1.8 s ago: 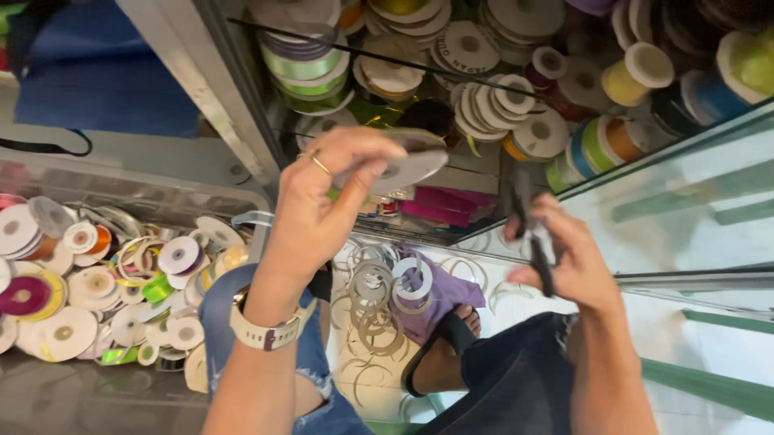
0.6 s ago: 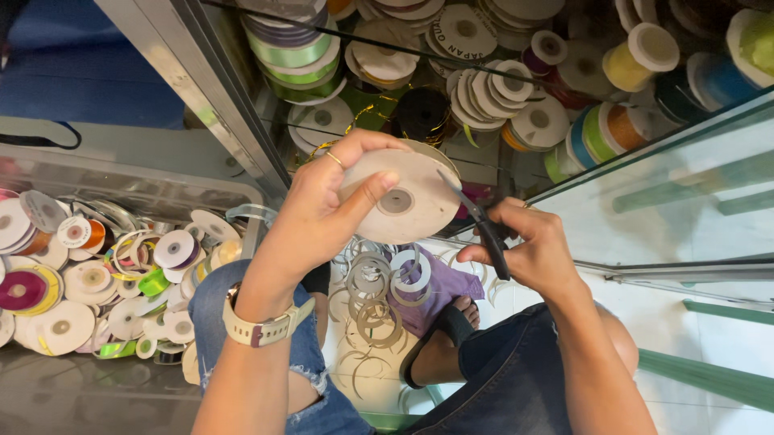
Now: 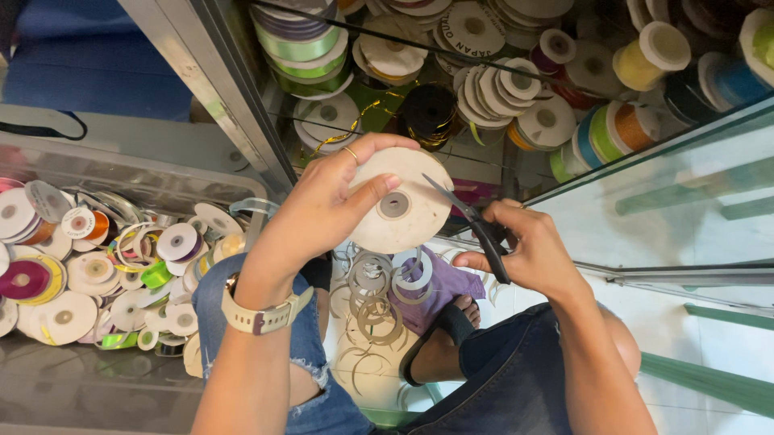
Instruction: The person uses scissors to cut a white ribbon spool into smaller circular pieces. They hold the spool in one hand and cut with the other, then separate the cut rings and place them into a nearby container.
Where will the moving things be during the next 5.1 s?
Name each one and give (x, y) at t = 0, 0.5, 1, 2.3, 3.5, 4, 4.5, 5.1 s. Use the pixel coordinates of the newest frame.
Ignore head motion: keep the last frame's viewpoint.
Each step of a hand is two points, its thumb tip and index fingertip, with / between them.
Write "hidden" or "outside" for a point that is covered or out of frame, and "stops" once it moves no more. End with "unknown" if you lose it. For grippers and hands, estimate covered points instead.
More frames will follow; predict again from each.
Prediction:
white ribbon spool: (397, 201) (398, 181) (426, 179) (417, 164) (419, 165) (422, 153) (421, 156) (421, 164)
black-handled scissors: (475, 221) (474, 209) (484, 208) (484, 209) (491, 206) (488, 201) stops
left hand: (394, 176)/(415, 151) (399, 170)/(382, 101) (425, 187)/(409, 149) (407, 152)/(398, 134) (423, 165)/(406, 134) (426, 150)/(405, 141) (422, 144)/(402, 139) (426, 159)/(407, 145)
right hand: (456, 263)/(487, 236) (459, 256)/(484, 247) (458, 253)/(470, 236) (460, 261)/(468, 234) (472, 249)/(485, 236) (465, 241)/(472, 220) (459, 242)/(472, 223) (468, 243)/(478, 229)

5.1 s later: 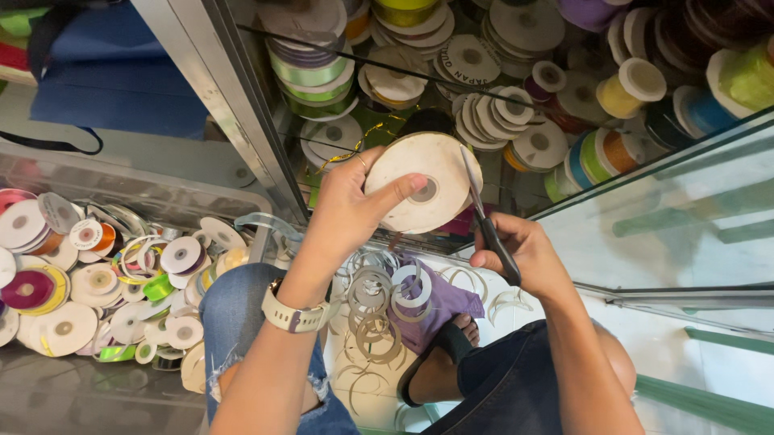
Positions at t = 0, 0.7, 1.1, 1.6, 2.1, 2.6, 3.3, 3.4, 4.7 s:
white ribbon spool: (422, 184) (417, 197) (414, 205) (411, 202) (420, 184) (419, 196) (442, 146) (439, 145) (431, 164)
left hand: (426, 178)/(409, 166) (422, 193)/(407, 177) (418, 205)/(406, 184) (415, 200)/(403, 184) (422, 180)/(409, 168) (421, 200)/(408, 179) (429, 165)/(422, 163) (424, 161)/(420, 168) (411, 163)/(408, 168)
right hand: (466, 259)/(476, 246) (463, 277)/(474, 254) (468, 281)/(481, 260) (475, 284)/(487, 266) (465, 276)/(463, 253) (467, 272)/(478, 256) (475, 255)/(475, 246) (472, 258)/(471, 243) (474, 261)/(488, 254)

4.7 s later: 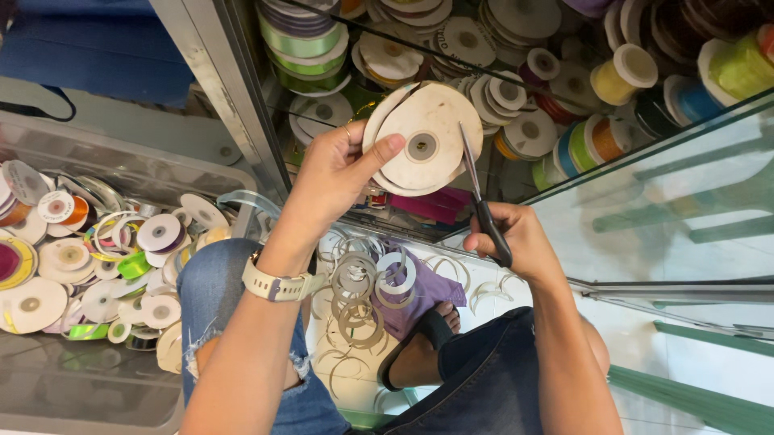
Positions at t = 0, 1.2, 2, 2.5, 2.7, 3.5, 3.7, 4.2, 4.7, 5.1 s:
white ribbon spool: (422, 141) (421, 163) (406, 160) (404, 153) (399, 167) (420, 153) (414, 158) (428, 149) (429, 148) (421, 163)
black-handled scissors: (480, 203) (477, 207) (466, 211) (461, 211) (455, 215) (470, 205) (467, 211) (477, 206) (481, 205) (482, 210)
white cardboard ring strip: hidden hidden hidden hidden hidden (368, 160) (364, 162) (360, 166) (366, 139) (368, 144)
left hand: (402, 139)/(398, 145) (404, 157)/(389, 173) (387, 137)/(376, 150) (382, 128)/(375, 146) (379, 138)/(368, 156) (372, 126)/(366, 87) (366, 129)/(374, 107) (347, 141)/(375, 139) (412, 147)/(388, 104) (415, 155)/(404, 148)
right hand: (460, 245)/(473, 239) (462, 251)/(474, 241) (450, 262)/(459, 245) (436, 255)/(451, 244) (437, 255)/(448, 248) (447, 242)/(458, 241) (447, 254)/(461, 244) (454, 250)/(462, 240) (463, 251)/(462, 244) (452, 240)/(470, 232)

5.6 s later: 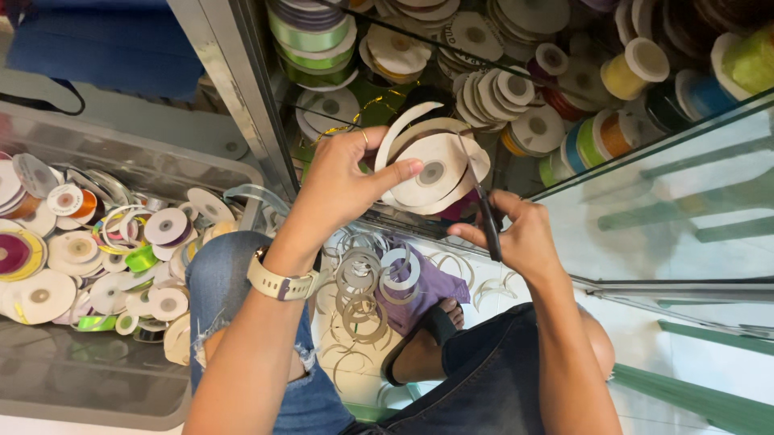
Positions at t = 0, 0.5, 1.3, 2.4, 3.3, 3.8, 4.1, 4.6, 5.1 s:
white ribbon spool: (431, 169) (425, 167) (416, 181) (410, 136) (425, 208) (482, 180) (451, 179) (417, 129) (434, 147)
black-handled scissors: (485, 203) (487, 205) (478, 200) (479, 227) (501, 182) (578, 175) (556, 179) (483, 197) (485, 190)
white cardboard ring strip: (382, 151) (375, 149) (375, 165) (366, 115) (440, 158) hidden hidden hidden hidden
left hand: (425, 164)/(413, 156) (423, 155)/(404, 157) (411, 173)/(397, 170) (391, 135)/(380, 117) (436, 172)/(451, 163) (430, 220)/(390, 178) (443, 173)/(438, 157) (401, 125)/(397, 117) (421, 144)/(415, 133)
right hand: (451, 233)/(479, 227) (460, 243)/(483, 235) (452, 238)/(484, 226) (442, 230)/(465, 224) (445, 212)/(465, 195) (510, 182)/(529, 177) (498, 190)/(504, 175) (467, 241)/(450, 234) (450, 216)/(480, 208)

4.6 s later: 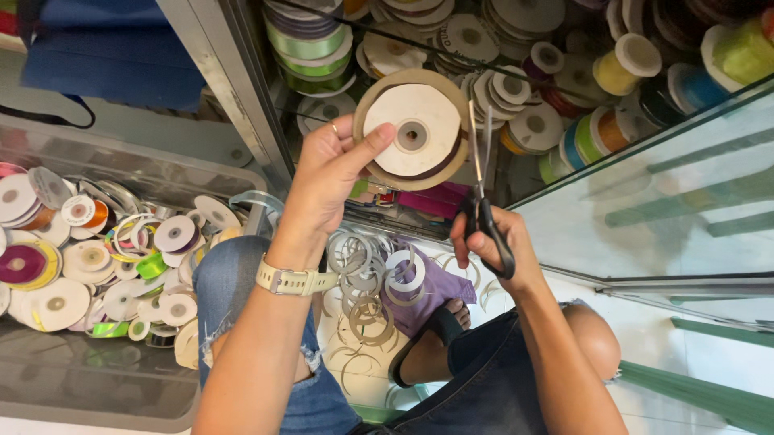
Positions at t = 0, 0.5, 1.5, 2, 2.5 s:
white ribbon spool: (411, 132) (429, 149) (431, 156) stops
black-handled scissors: (480, 197) (483, 190) (484, 193) (491, 192) (541, 186)
left hand: (395, 128)/(392, 120) (416, 146)/(410, 136) (419, 152)/(415, 145) (411, 155)/(407, 147) (416, 162)/(405, 119)
right hand: (465, 241)/(449, 234) (449, 216)/(479, 208) (450, 228)/(479, 221) (459, 229)/(480, 223) (485, 217)/(491, 191)

